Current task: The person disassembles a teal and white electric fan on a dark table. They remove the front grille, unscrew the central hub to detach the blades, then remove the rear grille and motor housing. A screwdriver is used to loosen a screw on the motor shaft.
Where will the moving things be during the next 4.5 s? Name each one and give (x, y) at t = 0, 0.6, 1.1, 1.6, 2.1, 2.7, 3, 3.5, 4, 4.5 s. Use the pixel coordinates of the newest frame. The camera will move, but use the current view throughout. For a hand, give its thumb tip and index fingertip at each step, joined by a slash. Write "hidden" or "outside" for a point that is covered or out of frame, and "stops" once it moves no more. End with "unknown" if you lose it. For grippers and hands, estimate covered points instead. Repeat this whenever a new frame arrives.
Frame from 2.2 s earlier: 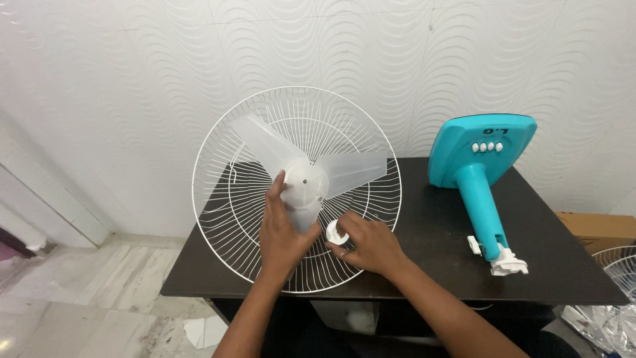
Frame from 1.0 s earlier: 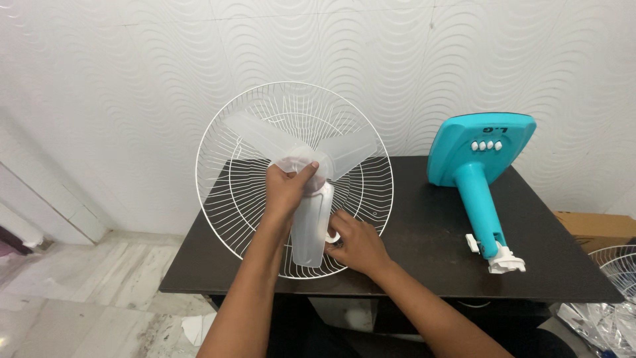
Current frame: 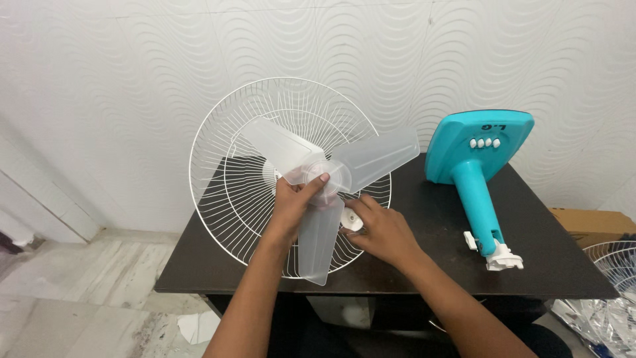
translucent three-blade fan propeller: (324, 178) (372, 182) (407, 191) (440, 193) (602, 194) (615, 247) (568, 234) (528, 222) (512, 214) (513, 213)
white round blade cap: (351, 219) (462, 202) (448, 209) (470, 197) outside outside (591, 234) (542, 217) (520, 205) (515, 204)
teal fan base with stand: (469, 172) (469, 172) (469, 172) (469, 172) (469, 172) (471, 173) (450, 170) (482, 168) (453, 142) (458, 151)
yellow-handled screwdriver: hidden (475, 228) (480, 231) (504, 206) (559, 223) (613, 240) (635, 247) (575, 251) (542, 210) hidden
left hand: (325, 176)/(326, 171) (363, 194)/(365, 185) (394, 212)/(391, 191) (416, 235)/(415, 222) (454, 268)/(472, 231) (480, 243)/(505, 236) (472, 241)/(494, 234) (490, 227)/(512, 218) (450, 194)/(458, 183) (450, 203)/(461, 192)
right hand: (345, 234)/(347, 204) (447, 209)/(450, 186) (443, 217)/(441, 202) (461, 204)/(456, 190) (625, 211)/(616, 199) (626, 254)/(624, 258) (583, 237)/(593, 241) (534, 221)/(544, 217) (514, 210)/(521, 207) (520, 213)/(514, 196)

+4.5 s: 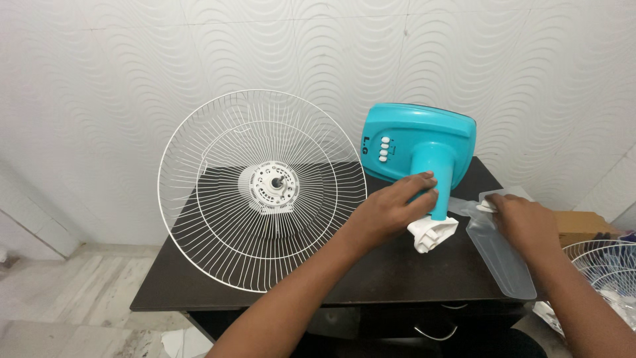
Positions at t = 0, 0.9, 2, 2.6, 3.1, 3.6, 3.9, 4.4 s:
white round blade cap: (488, 206) (477, 214) (484, 215) stops
teal fan base with stand: (428, 157) (419, 177) (390, 190) (387, 186) (356, 182) (302, 189) (287, 191) (287, 192)
white wire grille with motor: (271, 187) (271, 187) (257, 195) (252, 195) (223, 148) (310, 101) (341, 135) (354, 152)
white plastic grille lock nut: (276, 184) (276, 184) (258, 194) (252, 194) (221, 148) (306, 103) (343, 137) (356, 152)
left hand: (423, 208)/(432, 197) (424, 232)/(426, 224) (178, 239)/(172, 223) (155, 238)/(163, 229) (111, 212)/(122, 204) (167, 143)/(178, 131) (221, 160)/(231, 150) (243, 169)/(254, 162)
right hand: (495, 214)/(488, 198) (468, 196)/(472, 189) (399, 221)/(415, 201) (378, 218)/(402, 191) (347, 212)/(370, 184) (295, 224)/(315, 199) (281, 228)/(309, 195) (301, 243)/(320, 212)

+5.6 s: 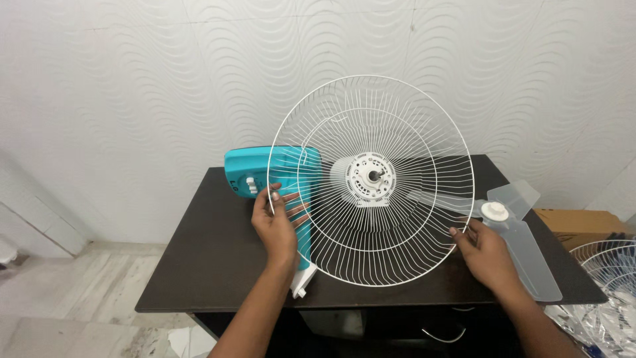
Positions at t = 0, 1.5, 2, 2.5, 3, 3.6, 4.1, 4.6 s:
white wire grille with motor: (371, 178) (347, 171) (340, 173) (340, 172) (344, 180) stops
white plastic grille lock nut: (374, 176) (350, 167) (344, 171) (343, 169) (347, 177) stops
left hand: (277, 193)/(281, 185) (344, 184)/(345, 156) (340, 184)/(337, 160) (339, 185)/(331, 163) (336, 190)/(332, 175) (339, 192)/(343, 164) (346, 197)/(352, 168) (329, 181)/(354, 167)
right hand: (453, 231)/(457, 227) (353, 191)/(362, 170) (345, 186)/(354, 181) (347, 188)/(353, 181) (351, 189)/(359, 188) (354, 191)/(364, 191) stops

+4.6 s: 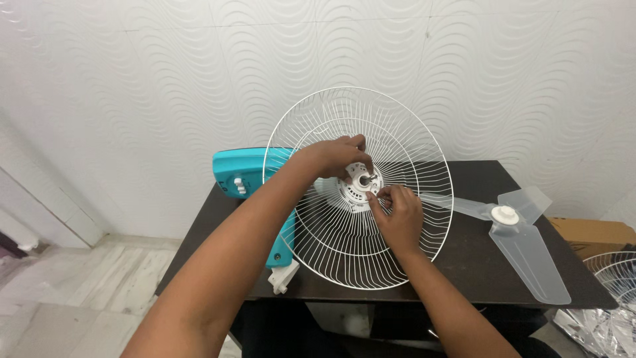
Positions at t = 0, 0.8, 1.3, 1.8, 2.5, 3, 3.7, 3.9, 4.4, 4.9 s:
left hand: (346, 185)/(371, 173) (349, 197)/(356, 168) (357, 202)/(375, 169) (357, 202)/(369, 173) (354, 202)/(359, 169) (364, 202)/(369, 166) (354, 198)/(370, 174) (358, 200)/(367, 172) (365, 207)/(366, 166) (354, 204)/(349, 180)
right hand: (367, 195)/(380, 198) (371, 194)/(380, 198) (365, 199)/(374, 191) (371, 197)/(376, 191) (376, 196)/(379, 190) (373, 201)/(374, 185) (370, 201)/(376, 194) (367, 206)/(372, 200) (371, 203)/(372, 195) (369, 204)/(373, 187)

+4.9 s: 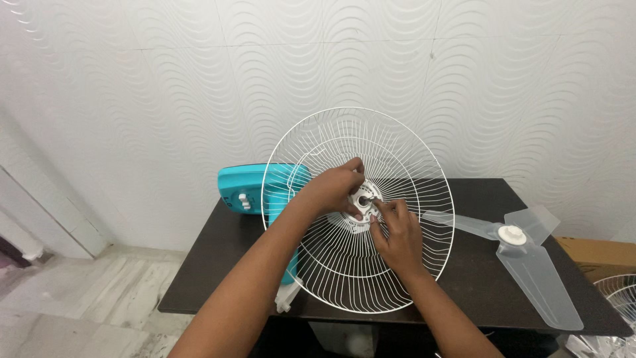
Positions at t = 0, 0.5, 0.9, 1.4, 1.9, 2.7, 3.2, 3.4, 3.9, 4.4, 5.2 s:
left hand: (357, 219)/(352, 195) (357, 217)/(352, 196) (359, 215)/(350, 199) (356, 216)/(369, 192) (363, 217)/(367, 191) (356, 219)/(365, 191) (362, 221)/(366, 186) (358, 218)/(371, 194) (367, 216)/(370, 185) (365, 216)/(366, 190) (357, 217)/(361, 185)
right hand: (372, 219)/(376, 202) (366, 221)/(376, 202) (370, 216)/(377, 203) (370, 219)/(373, 216) (369, 221)/(372, 216) (370, 220)/(374, 212) (374, 218)/(375, 204) stops

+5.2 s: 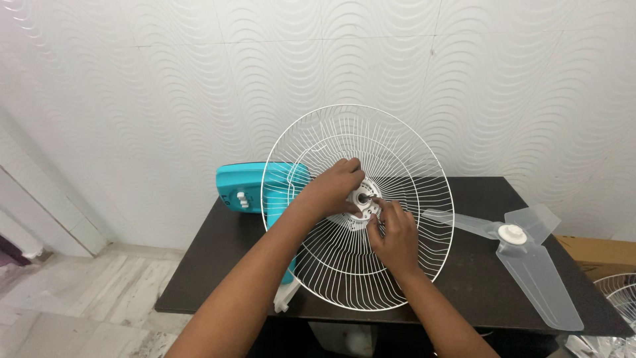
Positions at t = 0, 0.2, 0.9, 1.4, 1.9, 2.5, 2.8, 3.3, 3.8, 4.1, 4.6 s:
left hand: (356, 216)/(360, 184) (360, 218)/(361, 185) (358, 217)/(369, 190) (360, 214)/(365, 184) (357, 215)/(361, 180) (350, 203)/(346, 192) (349, 200)/(345, 195) (350, 196)/(353, 189) (350, 198)/(370, 182) (352, 206)/(360, 183) (362, 214)/(370, 186)
right hand: (374, 218)/(375, 202) (372, 218)/(375, 202) (370, 217)/(374, 203) (371, 214)/(375, 209) (371, 211)/(374, 203) (371, 213)/(373, 192) (367, 206)/(378, 194) (371, 208)/(375, 197) (370, 207)/(374, 197) (377, 205)/(380, 203) (372, 214)/(375, 198)

